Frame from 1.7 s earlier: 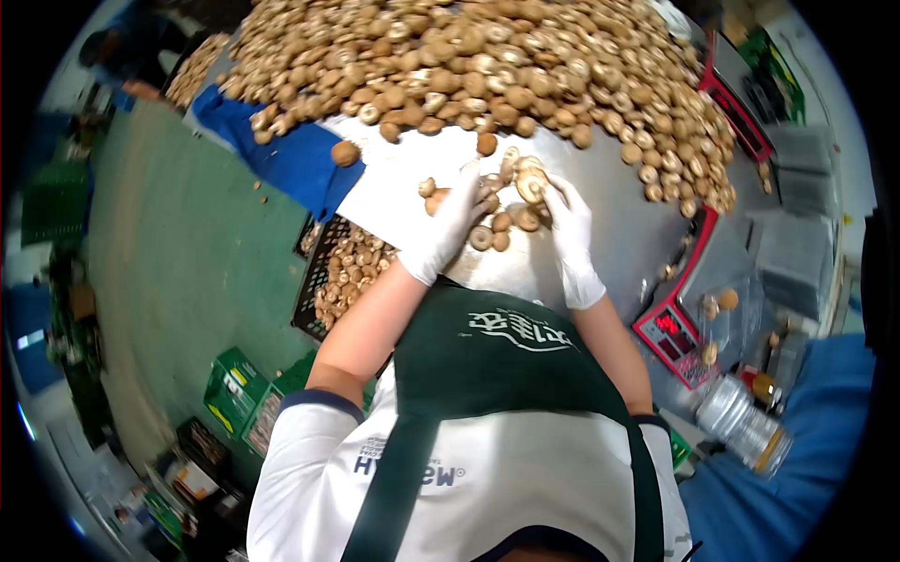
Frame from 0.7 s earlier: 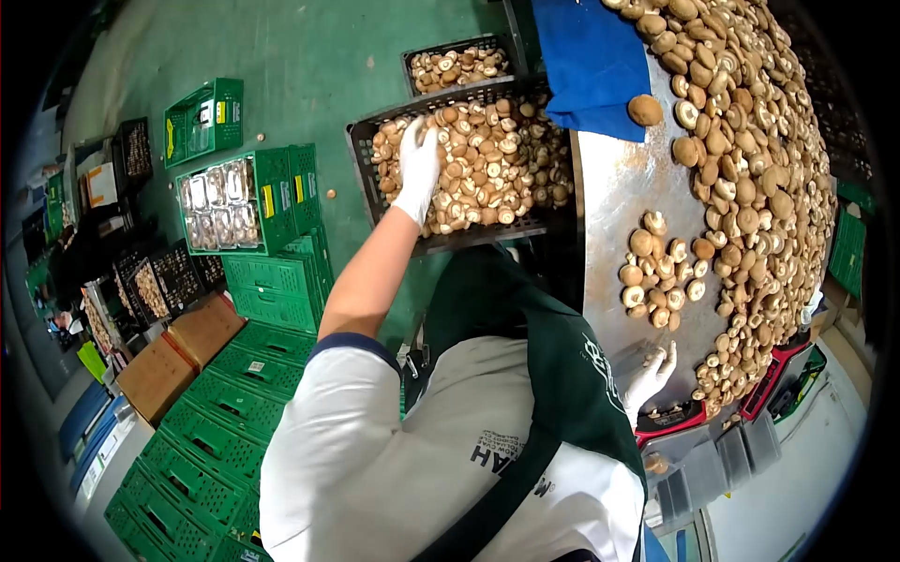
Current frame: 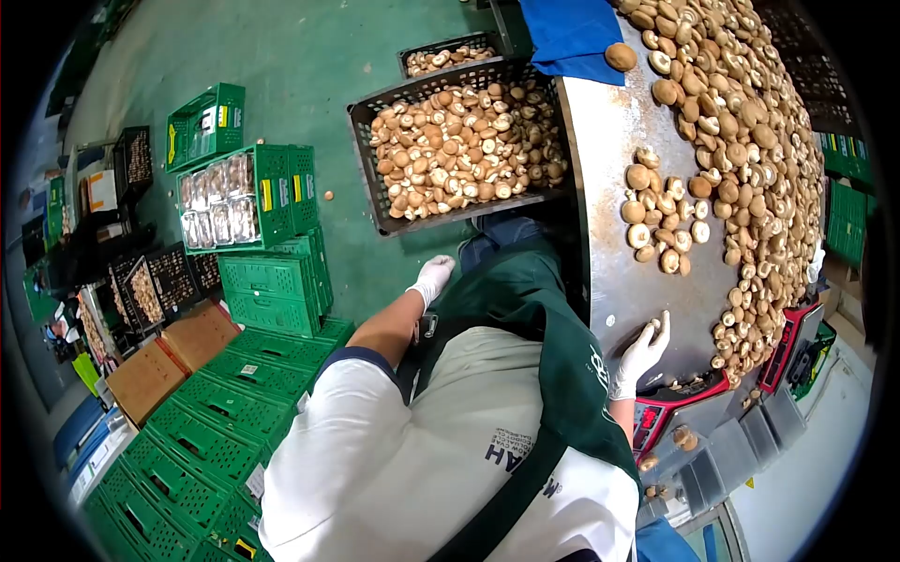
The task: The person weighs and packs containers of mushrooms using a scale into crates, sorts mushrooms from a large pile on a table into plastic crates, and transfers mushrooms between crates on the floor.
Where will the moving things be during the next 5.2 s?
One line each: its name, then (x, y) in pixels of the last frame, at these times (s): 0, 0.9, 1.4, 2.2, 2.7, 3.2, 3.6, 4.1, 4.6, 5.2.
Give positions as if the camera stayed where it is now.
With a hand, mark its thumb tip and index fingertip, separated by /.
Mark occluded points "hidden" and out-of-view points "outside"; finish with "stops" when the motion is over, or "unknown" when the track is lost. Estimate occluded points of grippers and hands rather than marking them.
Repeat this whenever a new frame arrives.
large handful of mushrooms: (662, 211) (662, 211) (662, 211) (662, 211) (676, 198) (680, 202) (676, 192) (571, 153) hidden hidden
handful of brown mushrooms: hidden hidden hidden hidden hidden hidden hidden (686, 166) (686, 166) (699, 179)
left hand: (453, 261)/(453, 262) (472, 159)/(478, 160) (560, 160)/(566, 140) (627, 255)/(659, 188) (668, 224)/(690, 163) (678, 221)/(696, 184) (670, 207)/(681, 169) (579, 162)/(572, 126) (582, 171)/(584, 117) (683, 188)/(709, 158)
right hand: (653, 325)/(667, 312) (642, 330)/(670, 324) (642, 330)/(669, 324) (631, 298)/(682, 307) (684, 224)/(721, 209) (689, 210)/(710, 197) (679, 191)/(697, 173) (576, 167)/(594, 133) (640, 248)/(673, 226) (689, 194)/(709, 182)

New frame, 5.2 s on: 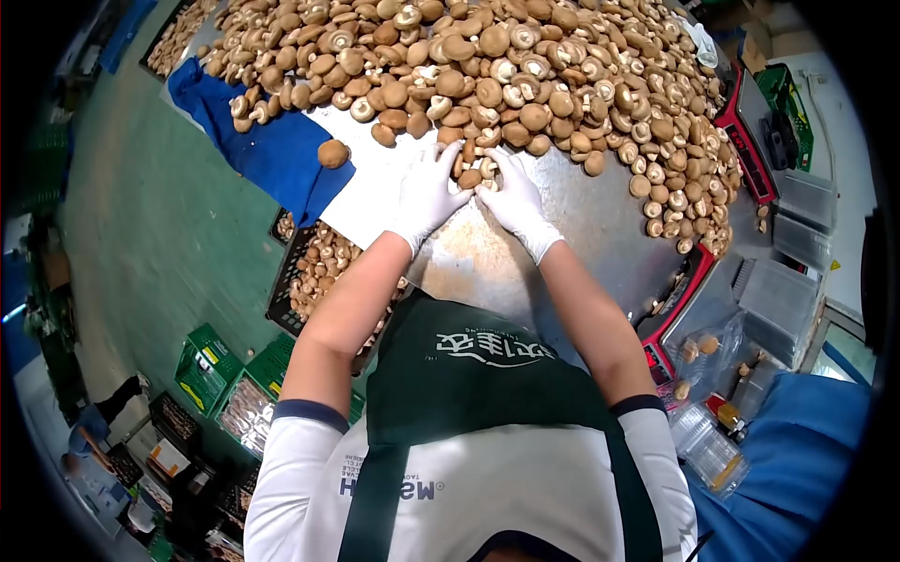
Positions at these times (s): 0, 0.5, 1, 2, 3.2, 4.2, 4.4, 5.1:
handful of brown mushrooms: (474, 163) (435, 229) hidden hidden hidden hidden hidden hidden
small handful of mushrooms: hidden hidden hidden (460, 225) (285, 259) hidden hidden hidden
left hand: (469, 187)/(461, 138) (434, 246)/(427, 202) (346, 314)/(313, 289) (451, 199)/(467, 196) (267, 255)/(281, 243) (374, 389)/(369, 391) (374, 402)/(371, 403) (282, 404)/(286, 401)
right hand: (478, 186)/(489, 148) (445, 243)/(445, 214) (390, 208)/(387, 190) (513, 172)/(519, 168) (471, 259)/(465, 241) (461, 256)/(451, 243) (463, 258)/(454, 240) (432, 256)/(449, 240)

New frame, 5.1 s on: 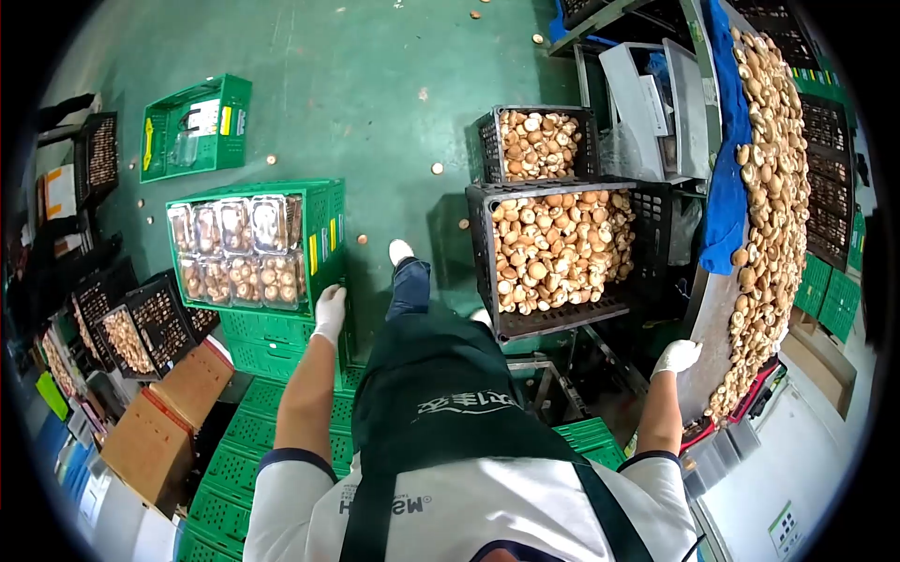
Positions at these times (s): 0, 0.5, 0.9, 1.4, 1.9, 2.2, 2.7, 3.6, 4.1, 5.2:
small brown mushroom: (361, 239) (361, 239) (361, 239) (361, 239) (361, 239) (361, 239) (361, 239) (361, 239) (361, 239) (380, 204)
small tan mushroom: (463, 223) (463, 223) (463, 223) (463, 223) (463, 223) (463, 223) (463, 223) (463, 223) (463, 223) (435, 172)
left hand: (342, 287)/(340, 284) (350, 261)/(346, 258) (363, 246)/(364, 248) (399, 228)/(404, 229) (414, 219)/(418, 223) (423, 215)/(426, 217) (426, 209)/(430, 213) (439, 207)/(444, 208) (428, 201)/(433, 200) (386, 200)/(380, 199)
right hand: (694, 344)/(701, 342) (598, 207)/(613, 189) (514, 127)/(521, 113) (533, 174)/(550, 176) (515, 135)/(519, 132) (526, 169)/(533, 166) (539, 154)/(553, 159) (510, 130)/(513, 125) (514, 170)/(518, 163) (433, 171)/(440, 159)

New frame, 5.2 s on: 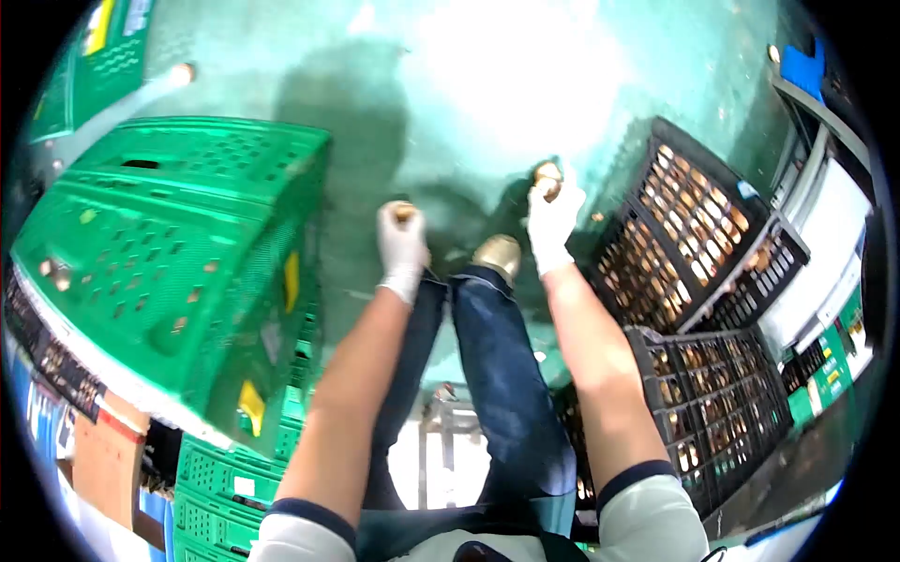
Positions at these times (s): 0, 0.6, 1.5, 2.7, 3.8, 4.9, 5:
left hand: (420, 213)/(406, 202) (659, 330)/(657, 276) (449, 435)/(445, 413) (446, 455)/(445, 436) outside (733, 556)/(745, 554) (744, 549)/(760, 548)
right hand: (542, 186)/(567, 169) (667, 325)/(673, 277) (712, 286)/(718, 251) (741, 334)/(738, 317) (526, 558)/(522, 548) outside/(695, 560) (707, 561)/(714, 556)

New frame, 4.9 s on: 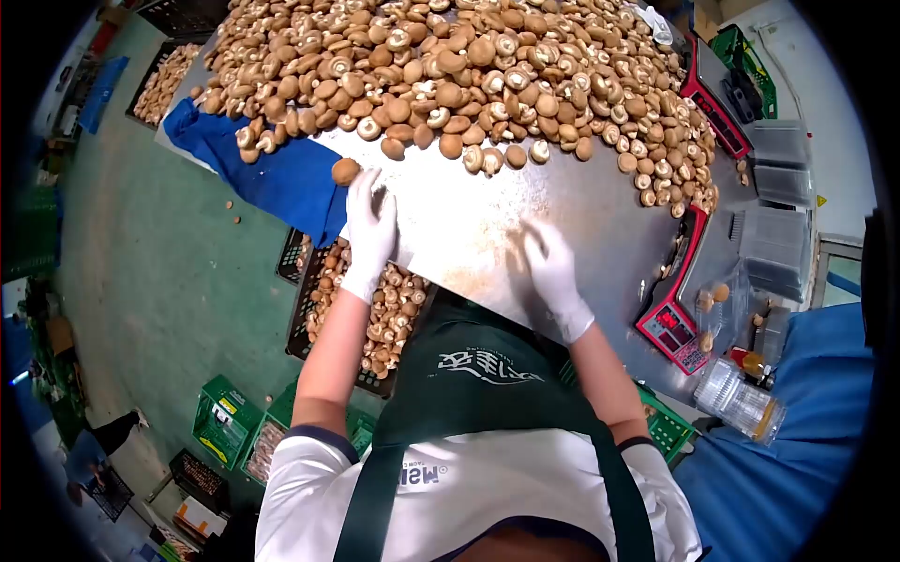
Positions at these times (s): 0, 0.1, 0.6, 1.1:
bunch of brown mushrooms: (471, 96) (471, 96) (491, 79) (502, 134)
left hand: (390, 198)/(377, 170) (398, 159)/(370, 131) (483, 86)/(455, 51) (485, 158)/(472, 125)
right hand: (526, 239)/(525, 221) (545, 174)/(547, 152) (509, 83)/(517, 47) (528, 138)/(536, 119)

